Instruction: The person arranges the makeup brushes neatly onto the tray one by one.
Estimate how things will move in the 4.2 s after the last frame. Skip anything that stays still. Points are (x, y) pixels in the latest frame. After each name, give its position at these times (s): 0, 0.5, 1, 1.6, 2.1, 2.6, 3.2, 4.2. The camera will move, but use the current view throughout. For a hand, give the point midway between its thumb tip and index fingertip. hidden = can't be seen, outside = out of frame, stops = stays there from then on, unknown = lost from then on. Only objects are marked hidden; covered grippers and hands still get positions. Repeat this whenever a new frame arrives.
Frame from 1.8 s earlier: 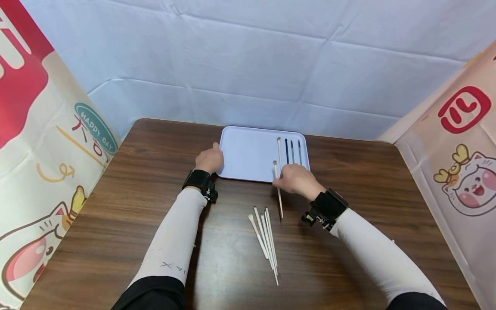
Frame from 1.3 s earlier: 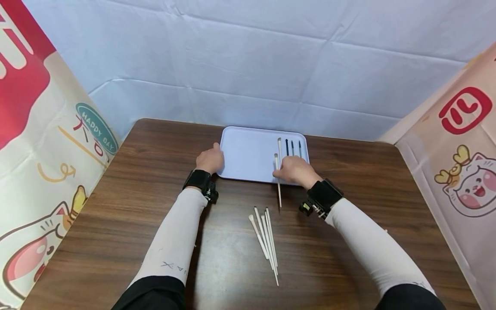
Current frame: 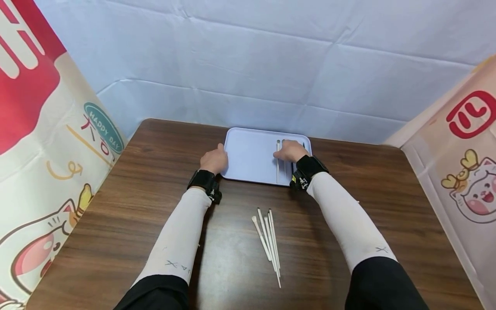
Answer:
right hand: (285, 151) (284, 154) (282, 154) (283, 154) (284, 152) (283, 149) (288, 166) (286, 192)

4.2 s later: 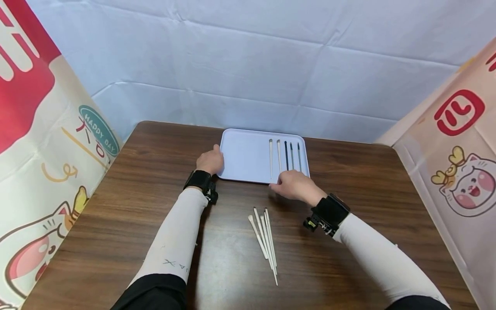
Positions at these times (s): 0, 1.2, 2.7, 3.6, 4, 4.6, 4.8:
thin white makeup brush with tiny tip: (270, 236) (270, 236) (275, 235) (277, 226) (276, 215) (274, 204) (273, 200)
right hand: (281, 191) (284, 223) (284, 233) (287, 223) (285, 213) (282, 202) (280, 200)

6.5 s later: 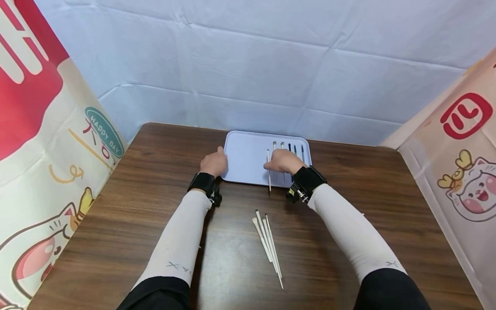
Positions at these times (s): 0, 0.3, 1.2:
right hand: (278, 166) (277, 162) (275, 156)

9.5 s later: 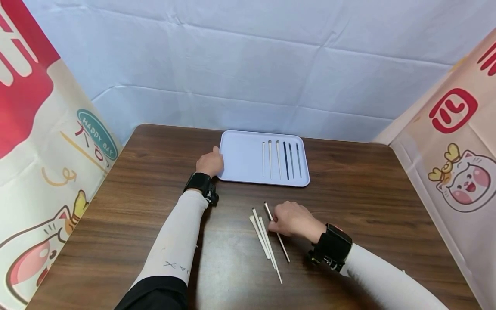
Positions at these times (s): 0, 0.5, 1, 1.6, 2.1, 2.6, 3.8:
white makeup brush with small dark tip: (277, 232) (276, 226) (276, 219) (274, 206) (271, 191) (269, 181) (263, 165)
right hand: (284, 225) (283, 219) (282, 212) (280, 200) (278, 183) (277, 173) (269, 159)

